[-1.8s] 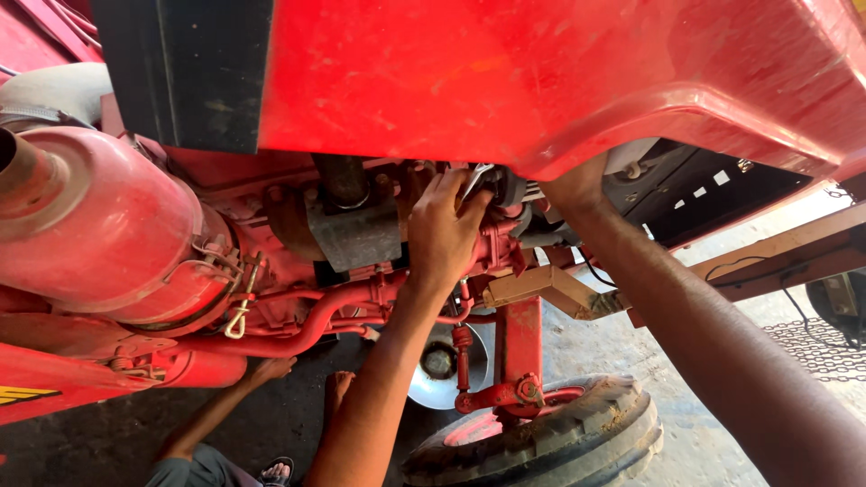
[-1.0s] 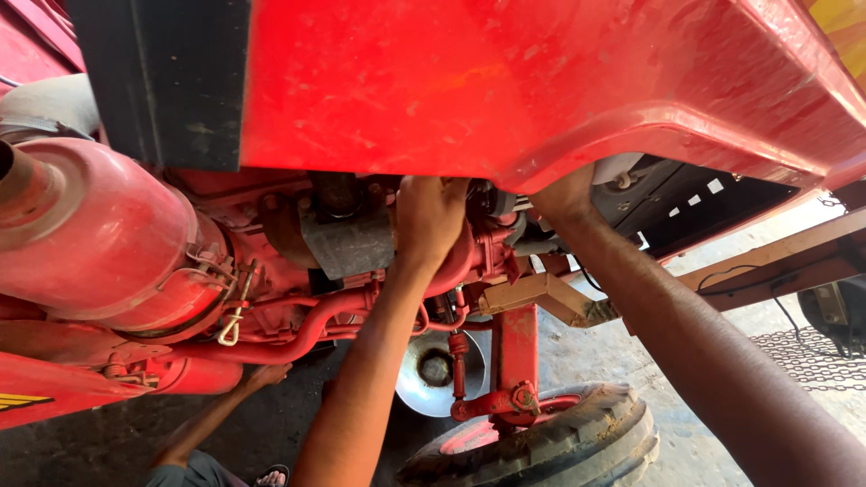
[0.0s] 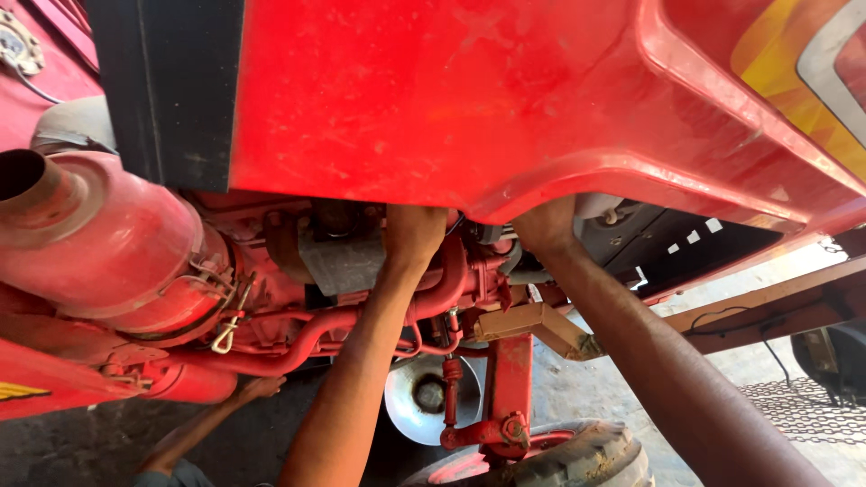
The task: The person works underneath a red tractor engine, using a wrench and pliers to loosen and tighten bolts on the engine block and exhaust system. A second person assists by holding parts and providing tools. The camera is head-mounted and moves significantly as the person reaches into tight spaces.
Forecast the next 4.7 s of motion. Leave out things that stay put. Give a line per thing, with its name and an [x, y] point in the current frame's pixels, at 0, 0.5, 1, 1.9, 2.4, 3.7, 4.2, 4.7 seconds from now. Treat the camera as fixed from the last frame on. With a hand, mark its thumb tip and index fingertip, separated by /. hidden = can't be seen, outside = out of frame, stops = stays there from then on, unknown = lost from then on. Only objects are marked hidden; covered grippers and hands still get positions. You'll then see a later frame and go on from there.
silver wrench with yellow band: hidden hidden hidden [400, 240] [421, 239] [426, 241] [416, 257] [415, 249]
left hand: [443, 186]/[434, 173] [448, 188]/[443, 178] [452, 190]/[447, 187] [394, 241]/[405, 219] [423, 243]/[424, 213] [425, 244]/[432, 225] [412, 256]/[422, 216] [415, 248]/[418, 203]
right hand: [503, 181]/[513, 153] [509, 170]/[510, 158] [529, 188]/[512, 194] [512, 127]/[510, 125] [520, 128]/[517, 127] [523, 132]/[519, 132] [520, 127]/[516, 126] [524, 123]/[519, 122]

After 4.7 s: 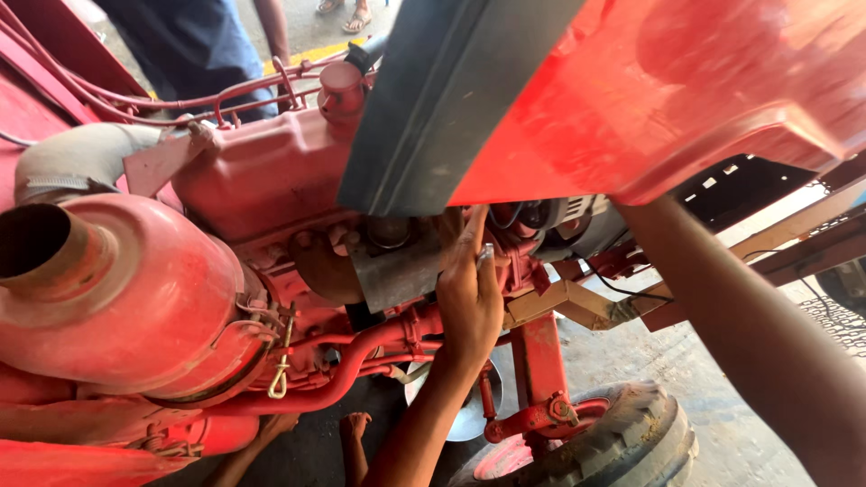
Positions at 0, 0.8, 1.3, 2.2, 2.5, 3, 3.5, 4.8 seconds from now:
silver wrench with yellow band: [484, 254] [540, 261] [533, 252] [539, 254] [538, 258] [536, 264] [533, 271] hidden
left hand: [483, 252]/[479, 204] [511, 169]/[507, 155] [520, 169]/[517, 146] [519, 180]/[511, 168] [488, 191]/[491, 173] [517, 182]/[505, 190] [476, 193]/[497, 200] [519, 166]/[502, 180]
right hand: [567, 99]/[559, 99] [549, 289]/[540, 302] [535, 273]/[525, 268] [549, 281]/[547, 251] [557, 197]/[538, 195] [520, 117]/[515, 119] [552, 219]/[531, 239] [597, 152]/[590, 128]

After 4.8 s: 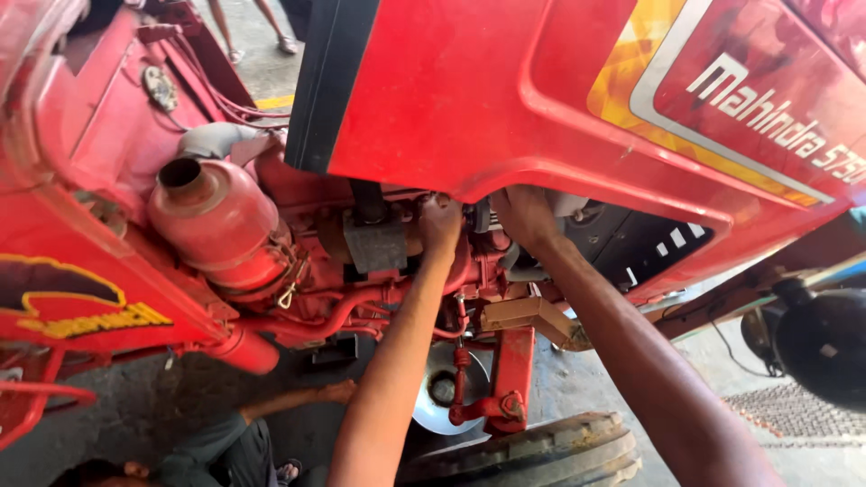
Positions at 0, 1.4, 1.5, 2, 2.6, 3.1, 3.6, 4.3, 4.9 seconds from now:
left hand: [464, 195]/[456, 203] [454, 206]/[458, 206] [458, 203]/[458, 205] [461, 204]/[460, 214] [466, 199]/[456, 199] [461, 206]/[459, 208] [460, 208]/[453, 209] [454, 215]/[452, 212] [453, 225]/[453, 216]
right hand: [493, 190]/[493, 174] [511, 181]/[505, 196] [510, 182]/[504, 198] [512, 185]/[507, 187] [507, 201]/[505, 186] [504, 197]/[502, 189] [505, 194]/[504, 185] [504, 200]/[503, 190] [502, 200]/[501, 194]

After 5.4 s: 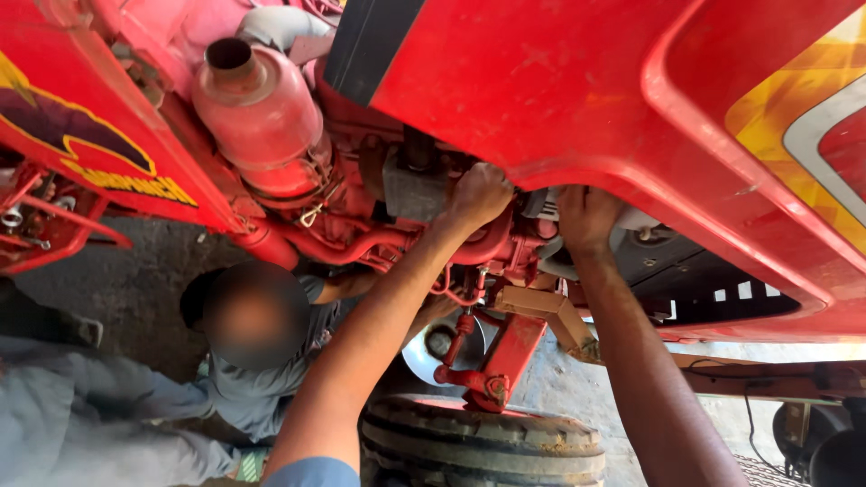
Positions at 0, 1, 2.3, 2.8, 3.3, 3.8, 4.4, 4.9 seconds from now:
left hand: [505, 188]/[502, 183] [509, 179]/[503, 176] [492, 188]/[490, 174] [502, 193]/[498, 185] [494, 161]/[495, 154] [497, 193]/[494, 189] [501, 157]/[500, 140] [490, 193]/[481, 193]
right hand: [579, 169]/[568, 169] [579, 159]/[578, 151] [567, 176]/[562, 171] [565, 179]/[564, 169] [554, 183]/[559, 168] [554, 181]/[561, 167] [554, 185]/[563, 171] [550, 189]/[561, 172]

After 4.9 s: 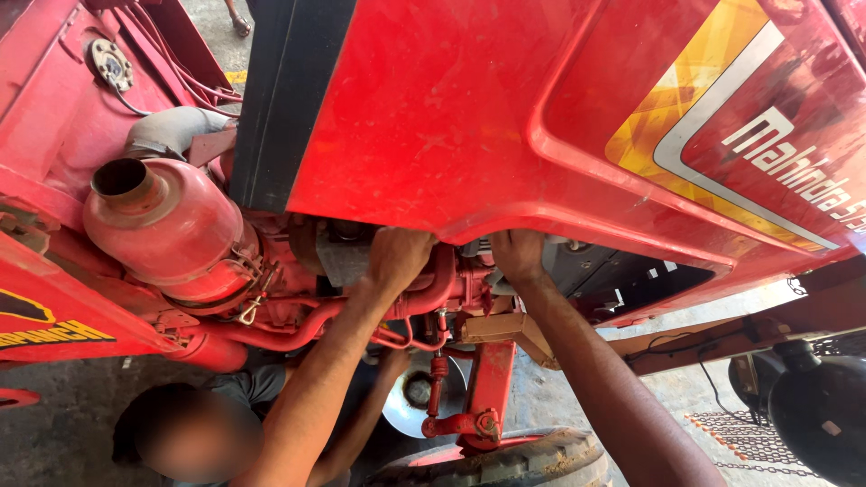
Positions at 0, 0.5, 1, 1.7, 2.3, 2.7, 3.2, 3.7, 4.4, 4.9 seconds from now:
left hand: [434, 238]/[427, 239] [436, 210]/[431, 198] [443, 244]/[438, 242] [433, 243]/[436, 241] [440, 205]/[432, 190] [431, 232]/[431, 227] [433, 238]/[430, 240] [452, 223]/[437, 207] [443, 223]/[439, 210] [439, 218]/[434, 204]

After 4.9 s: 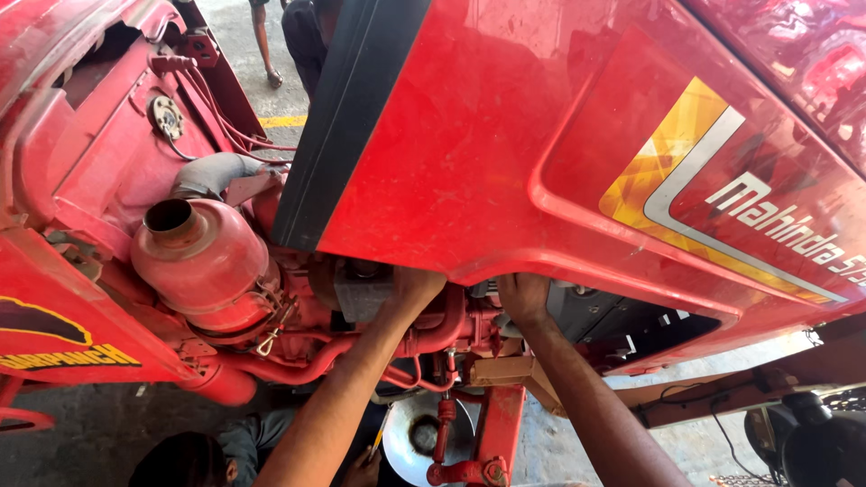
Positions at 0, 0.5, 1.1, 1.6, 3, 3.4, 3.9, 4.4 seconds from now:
left hand: [449, 256]/[445, 242] [451, 257]/[448, 247] [448, 278]/[441, 270] [456, 274]/[448, 273] [459, 270]/[448, 265] [434, 249]/[429, 256] [436, 249]/[433, 258] [448, 271]/[440, 270]
right hand: [502, 262]/[503, 250] [500, 262]/[502, 249] [499, 261]/[502, 249] [502, 258]/[506, 246] [501, 261]/[502, 250] [501, 263]/[500, 263] [456, 281]/[465, 270] [453, 284]/[460, 276]

